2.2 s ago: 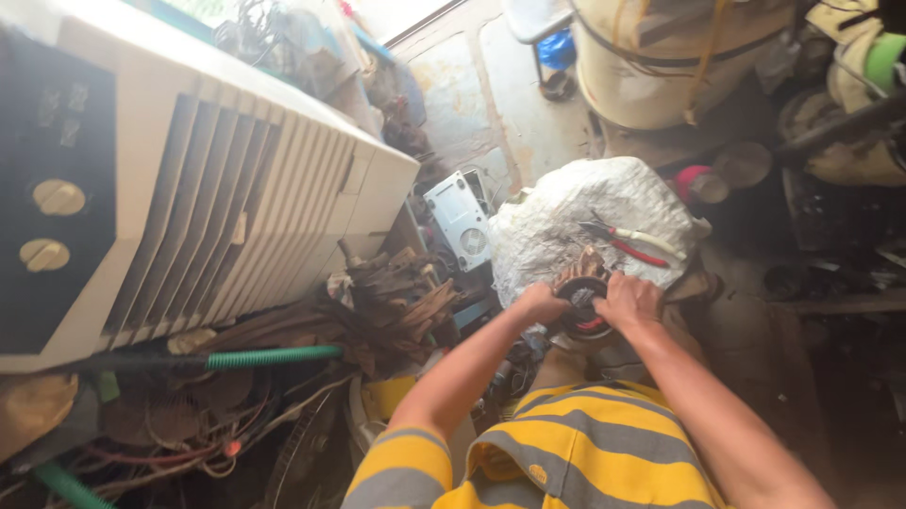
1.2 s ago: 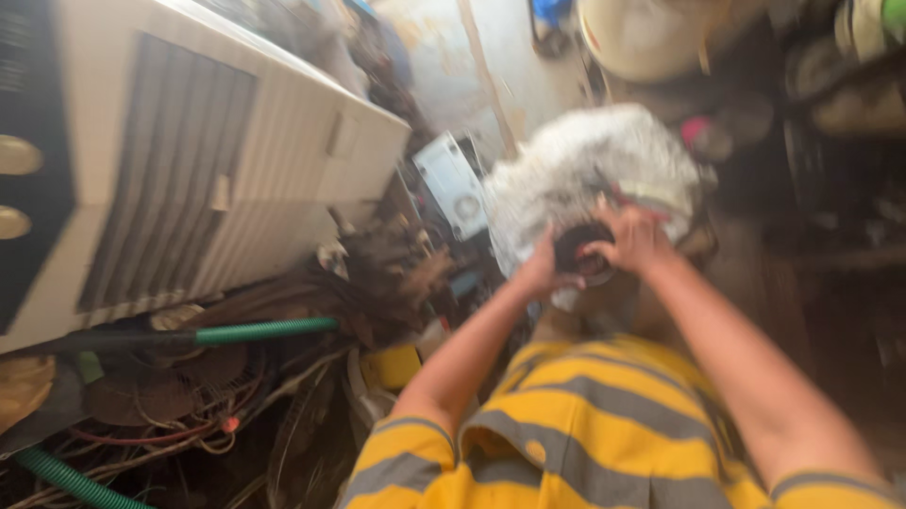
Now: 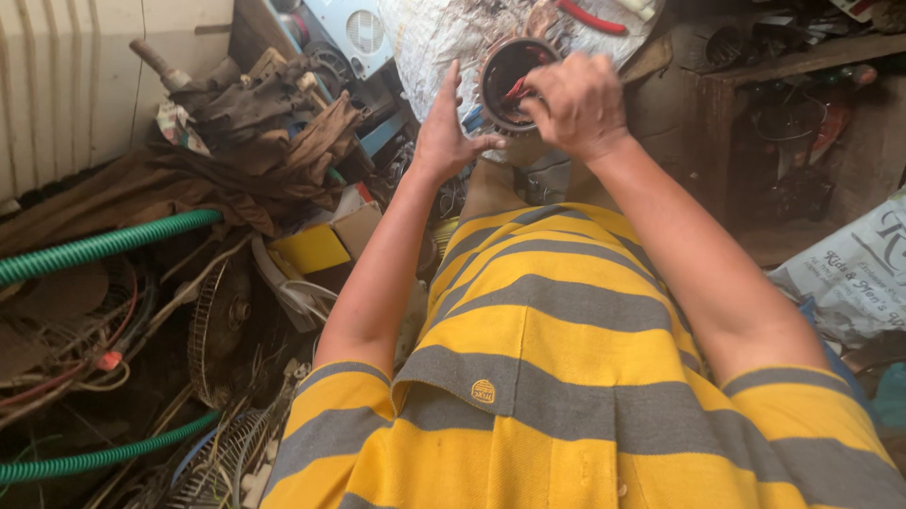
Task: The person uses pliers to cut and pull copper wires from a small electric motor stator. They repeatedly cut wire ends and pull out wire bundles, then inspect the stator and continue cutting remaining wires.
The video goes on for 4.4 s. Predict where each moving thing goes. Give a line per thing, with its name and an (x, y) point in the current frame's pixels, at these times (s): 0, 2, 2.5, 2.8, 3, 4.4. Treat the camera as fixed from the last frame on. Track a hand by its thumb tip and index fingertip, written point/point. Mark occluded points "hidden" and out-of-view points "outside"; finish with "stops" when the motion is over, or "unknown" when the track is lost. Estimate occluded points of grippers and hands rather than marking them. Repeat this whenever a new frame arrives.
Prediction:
finned motor stator with copper windings: (520, 81) (530, 83) (530, 60) (512, 28) (501, 18) (550, 82)
left hand: (504, 149)/(450, 60) (520, 142)/(507, 93) (519, 126)/(490, 93) (482, 61)/(438, 22) (478, 45)/(432, 10) (507, 110)/(511, 87)

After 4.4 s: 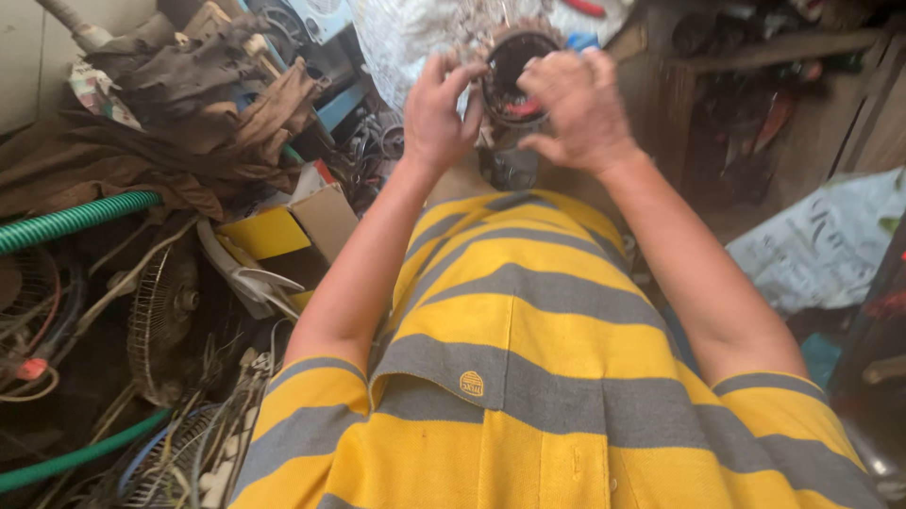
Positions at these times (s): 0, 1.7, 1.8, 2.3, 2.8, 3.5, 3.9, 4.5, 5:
finned motor stator with copper windings: (521, 75) (522, 88) (520, 92) (520, 100) (518, 107) (518, 107) (522, 90) (521, 88) (527, 84)
left hand: (474, 96)/(479, 72) (485, 121)/(487, 92) (495, 124)/(498, 99) (504, 137)/(501, 128) (499, 145)/(490, 148) (493, 119)/(483, 113) (487, 84)/(476, 58) (453, 81)/(457, 63) (491, 105)/(474, 102)

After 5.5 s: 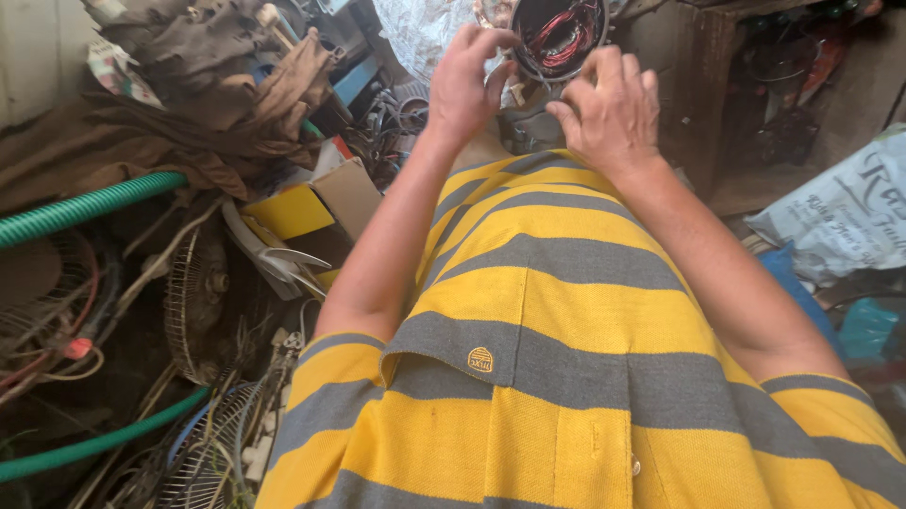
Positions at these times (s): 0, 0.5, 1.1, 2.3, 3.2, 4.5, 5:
finned motor stator with copper windings: (556, 34) (544, 46) (538, 37) (557, 42) (570, 50) (569, 16) (578, 20)
thin copper wire strand with white thread: hidden hidden hidden (675, 132) hidden (649, 83) (644, 132)
left hand: (511, 70)/(510, 44) (499, 39)/(511, 38) (491, 124)/(494, 112) outside outside outside outside

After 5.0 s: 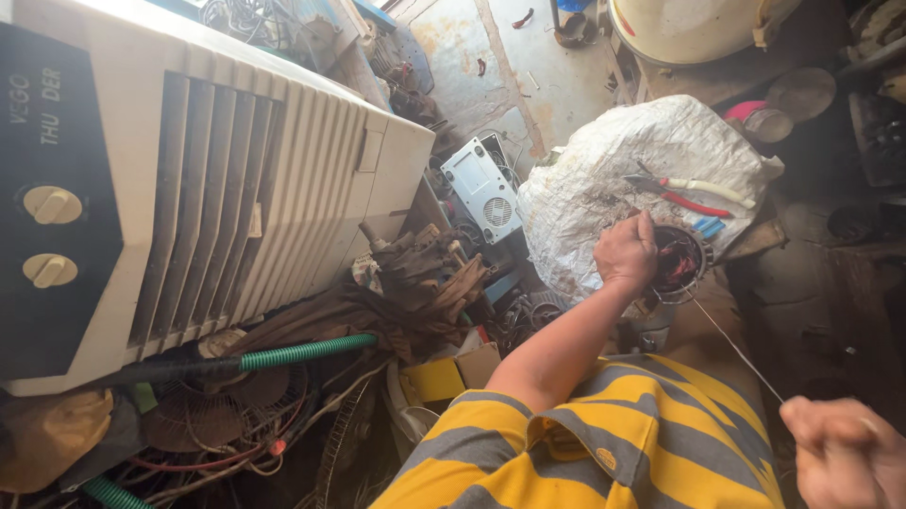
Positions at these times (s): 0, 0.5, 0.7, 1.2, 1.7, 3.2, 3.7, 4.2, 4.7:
finned motor stator with copper windings: (675, 263) (661, 263) (653, 269) (653, 269) (653, 269) (618, 253) (614, 249) (621, 254) (638, 246)
left hand: (649, 205)/(648, 222) (641, 246)/(637, 225) (667, 333)/(671, 308) (690, 341)/(715, 328) (576, 340)/(601, 341) (635, 293)/(582, 243) (628, 283)/(600, 264) (635, 256)/(605, 240) (645, 251)/(636, 243)

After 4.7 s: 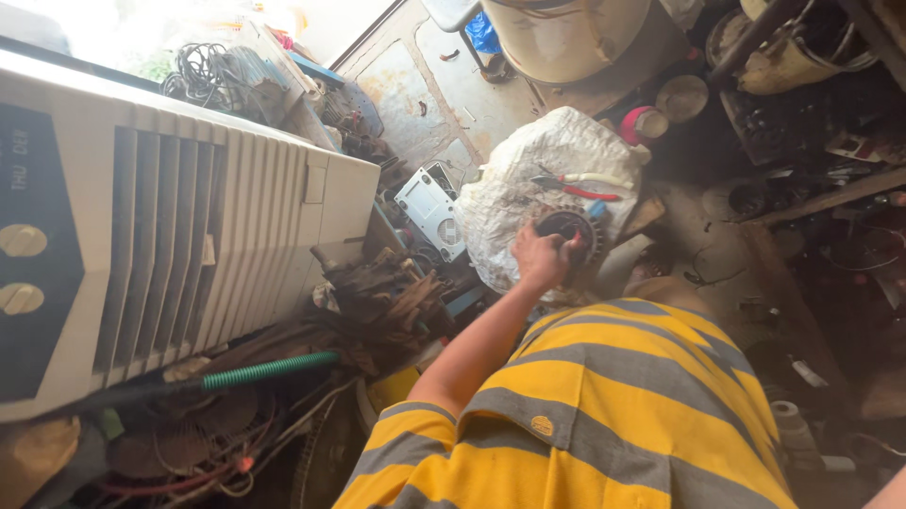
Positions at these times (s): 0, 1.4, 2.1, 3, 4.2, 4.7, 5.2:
finned motor stator with copper windings: (569, 238) (582, 245) (580, 250) (580, 259) (574, 256) stops
orange-handled cutting pliers: hidden (616, 292) (608, 290) (614, 291) (606, 290) (622, 277) (635, 267)
left hand: (574, 240)/(567, 235) (592, 270)/(577, 262) (587, 280)/(572, 270) (585, 281)/(568, 273) (578, 283)/(559, 277) (574, 273)/(559, 273) (584, 273)/(574, 263)

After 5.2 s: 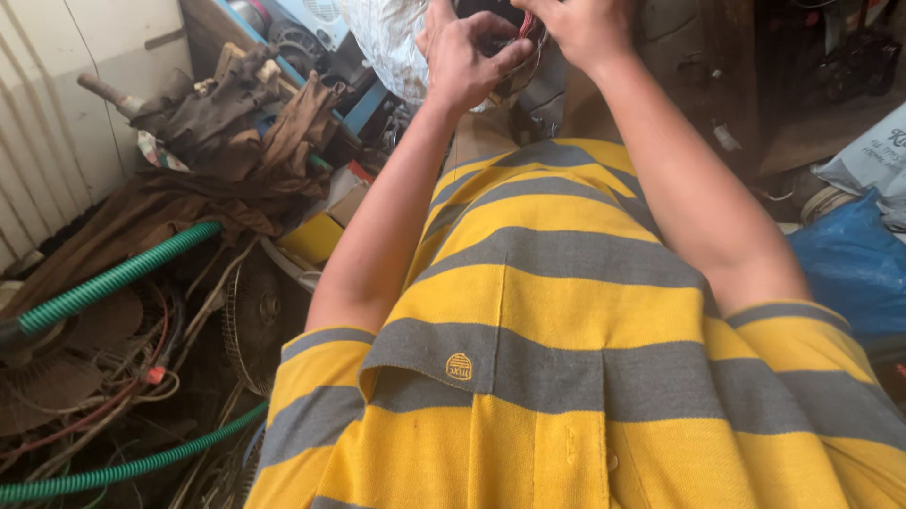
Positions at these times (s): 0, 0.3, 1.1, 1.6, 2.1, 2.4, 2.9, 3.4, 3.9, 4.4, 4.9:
finned motor stator with copper windings: (495, 24) (505, 22) (515, 15) (507, 16) (509, 16) (515, 21) stops
orange-handled cutting pliers: (598, 38) (614, 27) (570, 77) (575, 81) (554, 87) (558, 80) (562, 73) (561, 73) (562, 76) (556, 83) (558, 87)
left hand: (520, 49)/(506, 32) (507, 28)/(498, 23) (510, 23)/(504, 28) (524, 46)/(496, 38) (513, 63)/(496, 44) (521, 60)/(501, 42) (521, 59)/(502, 45) (514, 61)/(496, 50) (513, 65)/(494, 51) stops
right hand: outside/(535, 2) (602, 72)/(613, 55) (580, 114)/(566, 91) (582, 120)/(567, 100) (559, 121)/(547, 102) (566, 112)/(557, 102) (571, 88)/(571, 109) (564, 81)/(576, 106) (570, 92)/(571, 110) (570, 96)/(560, 118) (566, 105)/(557, 121)

